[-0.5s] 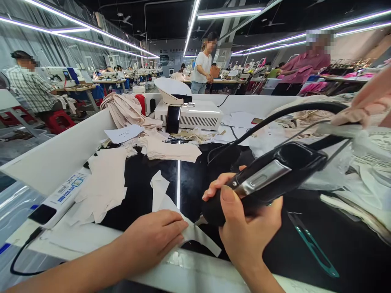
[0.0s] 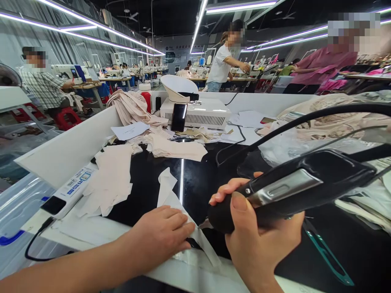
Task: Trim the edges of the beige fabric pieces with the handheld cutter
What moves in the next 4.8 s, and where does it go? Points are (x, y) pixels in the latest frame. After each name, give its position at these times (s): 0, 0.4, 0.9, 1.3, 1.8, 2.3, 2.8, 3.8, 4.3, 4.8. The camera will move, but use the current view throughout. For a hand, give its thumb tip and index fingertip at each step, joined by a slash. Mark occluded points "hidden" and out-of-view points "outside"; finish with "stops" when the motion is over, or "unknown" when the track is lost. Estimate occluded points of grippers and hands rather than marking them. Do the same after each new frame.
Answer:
black handheld electric cutter: (288, 191) (284, 191) (280, 193) (273, 180) (266, 172) (257, 171) (241, 178) (263, 192) (276, 196) (325, 202)
beige fabric piece: (172, 203) (173, 203) (173, 202) (173, 201) (174, 201) (175, 202) (173, 205) (180, 221) (179, 220) (183, 207)
left hand: (192, 245)/(192, 229) (195, 258)/(193, 230) (193, 263)/(194, 229) (193, 263)/(192, 228) (193, 262)/(193, 229) (193, 268)/(195, 231) (185, 264)/(193, 233) (162, 211)/(182, 219) (168, 210)/(180, 211) (178, 203)/(174, 206)
right hand: (227, 184)/(256, 186) (226, 181)/(257, 179) (226, 181)/(257, 180) (222, 174)/(253, 170) (218, 168)/(248, 166) (214, 167)/(238, 164) (211, 174)/(233, 170) (231, 184)/(242, 187) (239, 192)/(250, 195) (263, 195)/(277, 198)

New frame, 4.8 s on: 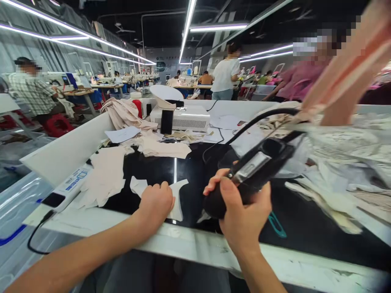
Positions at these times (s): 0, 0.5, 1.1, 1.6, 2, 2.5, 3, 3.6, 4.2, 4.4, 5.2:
black handheld electric cutter: (250, 173) (237, 171) (230, 172) (230, 173) (230, 173) (227, 177) (224, 179) (217, 179) (214, 170) (213, 170) (212, 173)
beige fabric piece: (171, 199) (171, 210) (172, 209) (173, 211) (163, 199) (163, 196) (162, 195) (162, 195) (165, 196) (165, 195) (163, 208)
left hand: (167, 196)/(164, 199) (171, 196)/(176, 199) (170, 197)/(177, 197) (168, 200)/(173, 204) (178, 219)/(180, 222) (175, 216)/(179, 217) (174, 218)/(179, 218) (174, 221)/(181, 218) (175, 221)/(182, 220) (176, 220)/(183, 219) (184, 244)/(184, 222)
right hand: (216, 172)/(229, 176) (203, 169)/(223, 164) (200, 171)/(220, 162) (200, 171)/(218, 162) (199, 173)/(218, 163) (200, 174)/(219, 163) (203, 175)/(220, 164) (201, 173)/(217, 164) (197, 165)/(214, 156) (195, 165)/(212, 156) (195, 168)/(210, 160)

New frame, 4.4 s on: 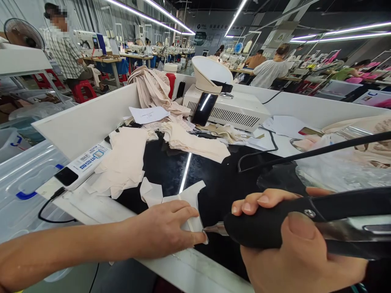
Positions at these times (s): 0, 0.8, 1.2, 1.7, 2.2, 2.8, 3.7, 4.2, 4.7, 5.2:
black handheld electric cutter: (318, 224) (316, 230) (315, 231) (309, 227) (297, 211) (307, 207) (337, 211) (329, 211) (301, 196) (288, 185)
beige fabric piece: (185, 199) (180, 213) (186, 222) (185, 224) (184, 221) (183, 248) (173, 238) (172, 239) (175, 239) (178, 239)
left hand: (194, 236)/(204, 236) (200, 269)/(206, 243) (195, 246)/(193, 233) (188, 242)/(194, 232) (186, 241)/(193, 231) (192, 238)/(189, 222) (177, 211)/(180, 209) (169, 233)/(185, 219) (170, 237)/(184, 220) (176, 240)/(186, 221)
right hand: (272, 198)/(312, 191) (277, 207)/(303, 196) (269, 209)/(296, 197) (269, 204)/(295, 193) (253, 186)/(284, 180) (256, 189)/(280, 181) (258, 195)/(274, 199) (247, 192)/(270, 194) (239, 182)/(261, 182) (239, 176)/(246, 175)

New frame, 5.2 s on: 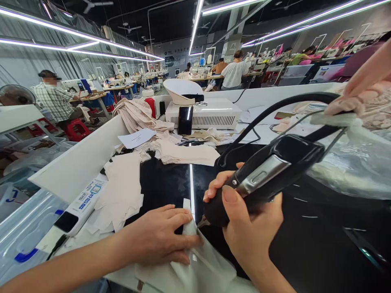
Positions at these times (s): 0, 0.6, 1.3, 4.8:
black handheld electric cutter: (263, 177) (258, 170) (245, 161) (380, 156)
beige fabric piece: (195, 265) (198, 263) (196, 262) (186, 167)
left hand: (194, 267)/(199, 240) (197, 266)/(203, 240) (181, 242)/(201, 236) (159, 154)/(164, 155)
right hand: (222, 180)/(231, 176) (214, 171)/(228, 172) (210, 170)/(228, 168) (195, 159)/(197, 166)

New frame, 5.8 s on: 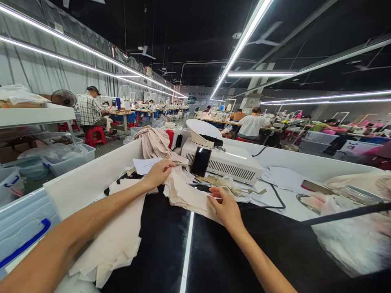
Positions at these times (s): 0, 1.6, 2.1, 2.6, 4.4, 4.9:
beige fabric piece: (189, 194) (203, 213) stops
beige fabric piece: (116, 224) (116, 224) (118, 216) hidden outside outside
left hand: (176, 170)/(178, 169) (130, 187)/(127, 181) (132, 176)/(130, 171) (155, 200)/(158, 185) outside outside

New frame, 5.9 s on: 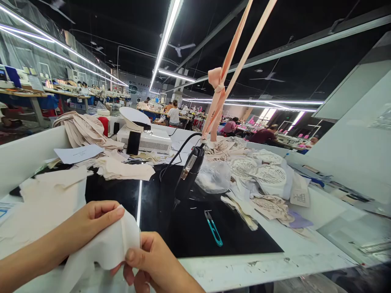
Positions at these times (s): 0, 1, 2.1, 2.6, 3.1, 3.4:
beige fabric piece: (110, 244) (91, 243) (114, 202) (123, 230) (127, 237) (133, 243)
left hand: (133, 216)/(119, 230) (109, 225)/(97, 233) unknown
right hand: (123, 256)/(113, 267) (129, 202)/(127, 204) (133, 206)/(126, 206) (129, 251)/(132, 251) unknown

